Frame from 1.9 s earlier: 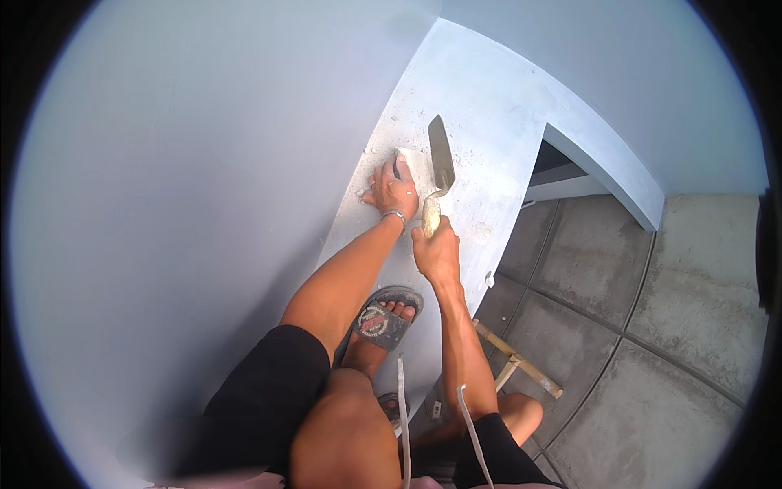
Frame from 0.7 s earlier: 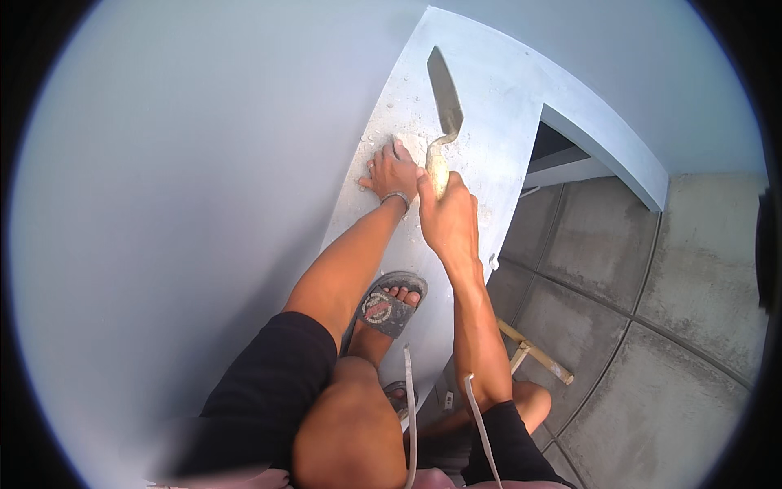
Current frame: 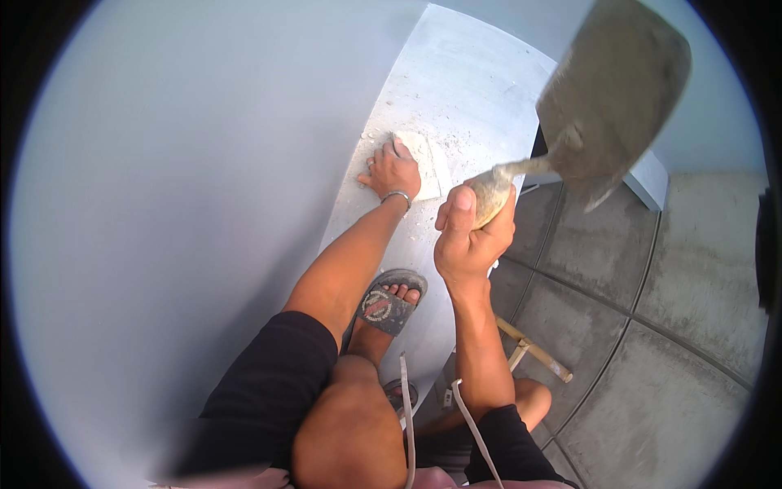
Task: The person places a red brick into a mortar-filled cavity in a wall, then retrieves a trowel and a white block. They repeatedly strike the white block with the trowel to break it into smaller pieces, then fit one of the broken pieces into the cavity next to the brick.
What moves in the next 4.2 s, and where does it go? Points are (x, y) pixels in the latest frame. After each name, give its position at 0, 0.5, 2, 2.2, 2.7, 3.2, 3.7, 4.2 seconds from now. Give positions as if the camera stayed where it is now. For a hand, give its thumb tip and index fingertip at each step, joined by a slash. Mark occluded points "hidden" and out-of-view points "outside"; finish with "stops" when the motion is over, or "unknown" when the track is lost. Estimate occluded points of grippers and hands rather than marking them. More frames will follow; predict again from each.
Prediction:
metal trowel with wooden handle: (586, 132) (553, 110) (536, 147) (448, 185) (475, 192) (475, 186) (523, 199) (584, 212)
right hand: (447, 175)/(449, 178) (450, 187)/(459, 192) (443, 222)/(454, 229) (433, 242)/(444, 247) (435, 246)/(441, 247) (434, 242)/(440, 238) (440, 218)/(447, 216) (446, 197)/(453, 195)

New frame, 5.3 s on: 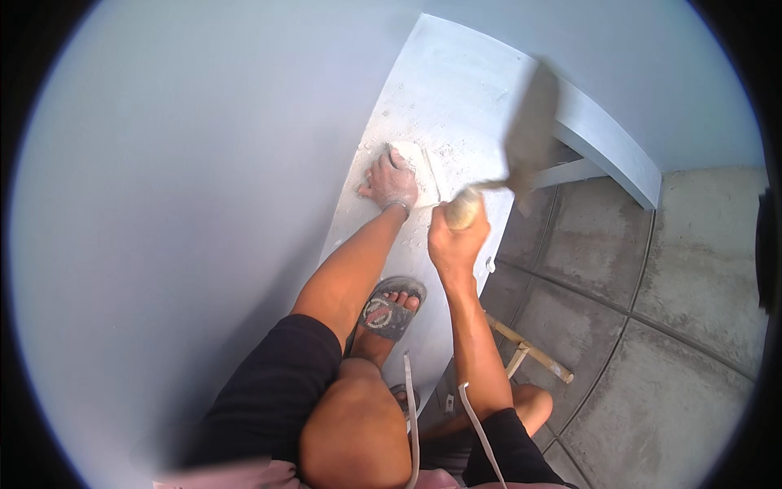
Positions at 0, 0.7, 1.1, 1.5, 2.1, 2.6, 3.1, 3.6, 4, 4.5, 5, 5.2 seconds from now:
metal trowel with wooden handle: (520, 159) (438, 187) (499, 205) (505, 213) (514, 217) (500, 208) (481, 201) (450, 179) (585, 193) (483, 137) (431, 172) (432, 188)
white block: (417, 172) (411, 173) (418, 175) (417, 166) (407, 155) (418, 148) (399, 170) (405, 162) (410, 162) (409, 164) (405, 163) (405, 176)
left hand: (396, 150)/(388, 155) (391, 154)/(383, 158) (416, 173)/(383, 143) (416, 203)/(420, 165) (417, 158)/(384, 137) (438, 152)/(399, 134) (405, 190)/(388, 150) (407, 188)/(389, 146) (405, 187)/(385, 149) (404, 186)/(388, 149) (399, 175)/(385, 152) (391, 152)/(396, 174)
right hand: (440, 210)/(447, 206) (428, 250)/(434, 243) (456, 271)/(462, 267) (466, 277)/(470, 272) (473, 277)/(481, 277) (466, 272)/(471, 274) (450, 268)/(458, 271) (429, 247)/(438, 243) (451, 225)/(462, 221) (442, 222)/(450, 215) (419, 239)/(425, 233) (415, 250)/(421, 243)

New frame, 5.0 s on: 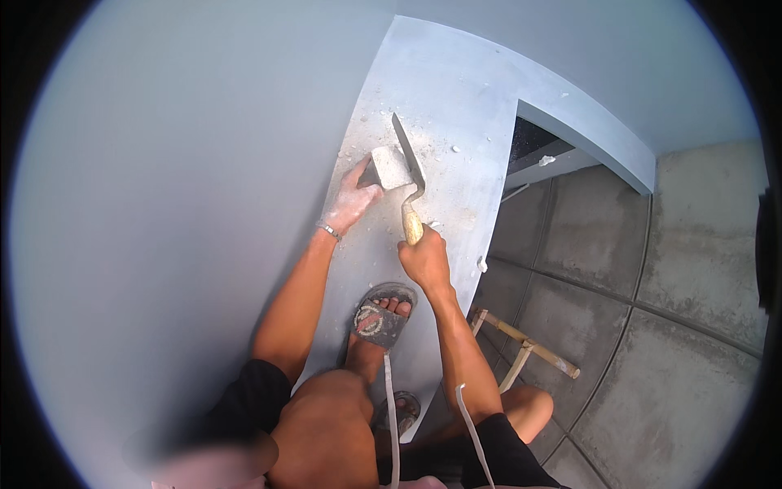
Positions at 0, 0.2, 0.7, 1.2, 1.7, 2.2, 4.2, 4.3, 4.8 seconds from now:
metal trowel with wooden handle: (415, 175) (418, 191) (409, 186) (415, 151) (401, 175) (410, 192) (412, 142) (414, 112) (412, 126)
white block: (390, 167) (390, 181) (376, 173) (375, 172) (374, 172) (381, 169) (401, 156) stops
left hand: (383, 180)/(369, 158) (373, 158)/(382, 180) (370, 191)/(354, 173) (364, 197)/(351, 182) (363, 177)/(360, 173) (367, 172)/(360, 167) (386, 163)/(380, 144) stops
right hand: (407, 244)/(414, 237) (404, 255)/(411, 248) (398, 260)/(408, 252) (395, 239)/(406, 232) (398, 247)/(407, 239) (403, 262)/(411, 255) (418, 162)/(426, 173) (416, 145)/(422, 163) (417, 153)/(423, 171)

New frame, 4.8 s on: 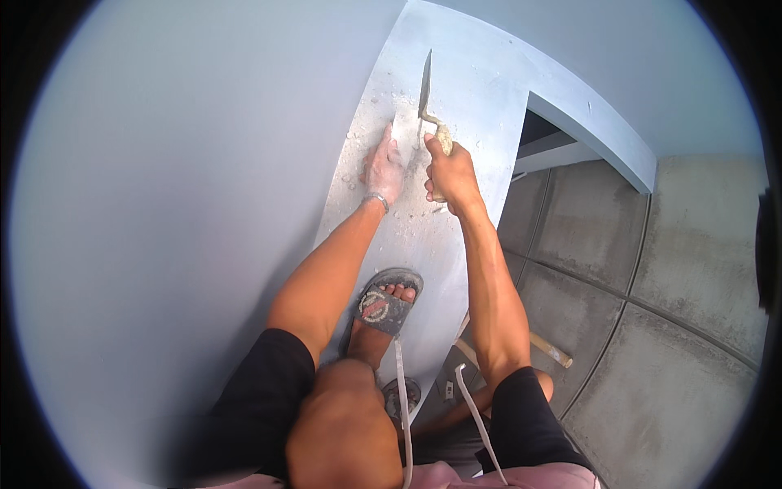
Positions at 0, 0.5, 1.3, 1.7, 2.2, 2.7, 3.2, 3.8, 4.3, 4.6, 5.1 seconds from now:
metal trowel with wooden handle: (424, 108) (421, 110) (443, 70) (427, 128) (424, 134) (418, 141) (427, 137) (553, 168) (566, 224) (514, 198) hidden
small white block piece: hidden hidden hidden hidden hidden hidden (454, 137) (454, 137) (470, 129) (396, 77) (489, 176)
left hand: (393, 143)/(388, 124) (393, 142)/(387, 123) (386, 141)/(381, 123) (393, 141)/(390, 124) (388, 132)/(385, 114) (390, 142)/(387, 125) (386, 143)/(383, 125) (404, 142)/(409, 118) (463, 150)/(459, 107) (343, 56)/(407, 54) (480, 182)/(458, 162)
right hand: (429, 136)/(432, 155) (427, 138)/(431, 156) (448, 106)/(444, 124) (428, 160)/(432, 179) (426, 172)/(430, 188) (429, 178)/(434, 193) (429, 173)/(431, 191) (499, 211)/(499, 227) (437, 249)/(438, 259) (406, 224)/(420, 231) (486, 246)/(480, 248)

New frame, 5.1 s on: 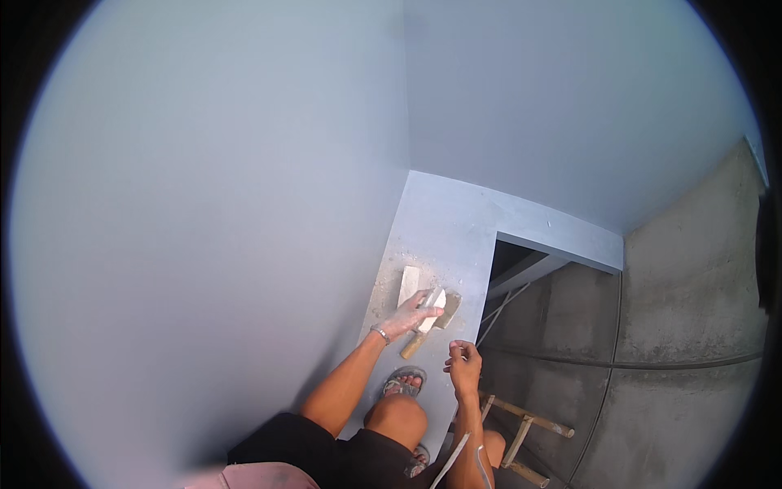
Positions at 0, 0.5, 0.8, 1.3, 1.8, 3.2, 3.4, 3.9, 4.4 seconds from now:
small white block piece: (431, 311) (528, 340) (637, 322) hidden hidden hidden hidden hidden hidden
left hand: (439, 310)/(433, 299) (493, 323)/(520, 329) (478, 272)/(492, 263) (446, 35)/(446, 18) outside unknown
right hand: (451, 343)/(452, 345) (528, 361)/(519, 351) (614, 330)/(614, 336) unknown

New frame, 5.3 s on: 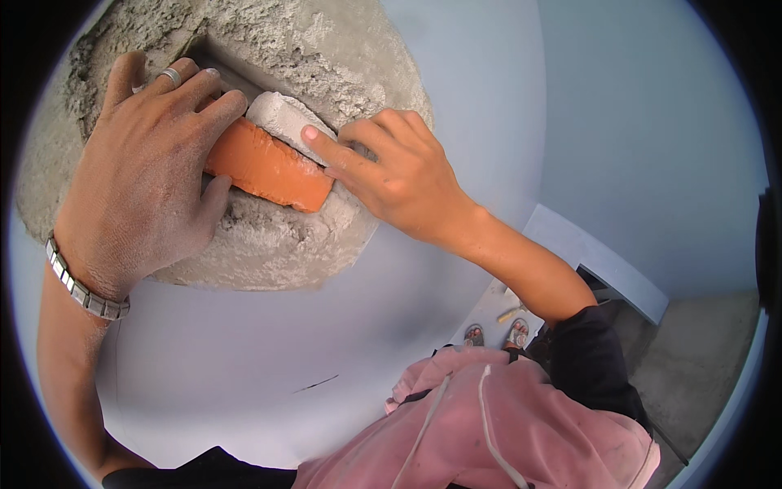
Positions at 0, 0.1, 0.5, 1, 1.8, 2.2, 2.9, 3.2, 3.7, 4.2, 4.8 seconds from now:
small white block piece: (292, 126) (288, 123) (296, 130) (287, 135) (279, 137) (266, 120) (271, 130) (275, 130) (284, 130) (297, 141) (297, 141)
left hand: (193, 180)/(223, 103) (179, 171)/(221, 101) (187, 169)/(243, 100) (199, 183)/(246, 100) (181, 196)/(228, 100) (130, 176)/(128, 119) (137, 176)/(167, 105) (147, 179)/(196, 106) (203, 172)/(233, 122) (195, 207)/(238, 145) (467, 297)/(470, 297)
right hand: (346, 168)/(313, 137) (341, 165)/(316, 137) (353, 170)/(341, 166) (311, 143)/(298, 128) (324, 159)/(318, 147) (312, 153)/(285, 137) (312, 122)/(268, 115) (315, 142)/(281, 122) (302, 151)/(278, 117) (366, 134)/(342, 100) (555, 289)/(559, 287)

